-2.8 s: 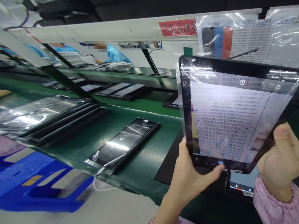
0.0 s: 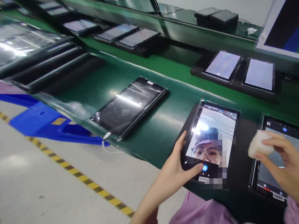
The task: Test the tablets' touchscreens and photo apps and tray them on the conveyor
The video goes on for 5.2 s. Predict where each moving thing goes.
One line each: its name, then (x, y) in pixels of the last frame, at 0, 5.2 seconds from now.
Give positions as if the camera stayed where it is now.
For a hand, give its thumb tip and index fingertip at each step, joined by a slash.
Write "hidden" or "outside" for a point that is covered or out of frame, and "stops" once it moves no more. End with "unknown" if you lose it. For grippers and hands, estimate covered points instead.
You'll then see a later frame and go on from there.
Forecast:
tablet in clear film: (213, 142) outside

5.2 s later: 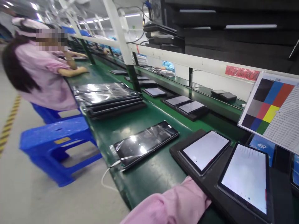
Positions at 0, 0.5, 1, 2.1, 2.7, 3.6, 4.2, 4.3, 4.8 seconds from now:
tablet with red mark and sticker: hidden (205, 179) (205, 179) (209, 187) stops

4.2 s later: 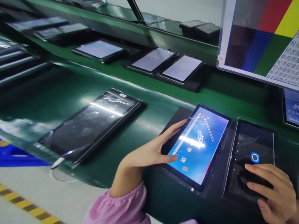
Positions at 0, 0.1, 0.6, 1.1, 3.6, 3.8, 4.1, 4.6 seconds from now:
tablet with red mark and sticker: (198, 144) (198, 145) (196, 146) (196, 146) (209, 142) (205, 149) (199, 152) (200, 153)
left hand: (178, 156)/(185, 122) (178, 156)/(185, 122) (178, 156)/(185, 122) (178, 156)/(185, 123) (199, 108)/(201, 99) (198, 107)/(198, 99) (196, 107)/(197, 99) (197, 109)/(196, 100)
right hand: (261, 196)/(248, 188) (261, 196)/(249, 189) (268, 197)/(255, 190) (279, 198)/(277, 201) unknown

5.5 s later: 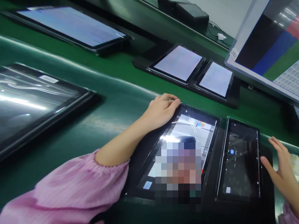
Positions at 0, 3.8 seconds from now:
tablet with red mark and sticker: (181, 154) (190, 151)
left hand: (179, 100)/(181, 108) (165, 110)/(170, 114)
right hand: (263, 157)/(268, 141) (214, 120)/(213, 111)

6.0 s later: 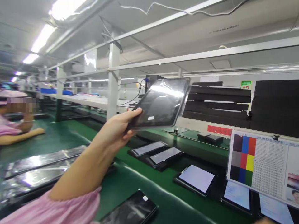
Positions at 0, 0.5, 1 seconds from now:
black foam tray: (217, 91) (203, 90) (199, 85)

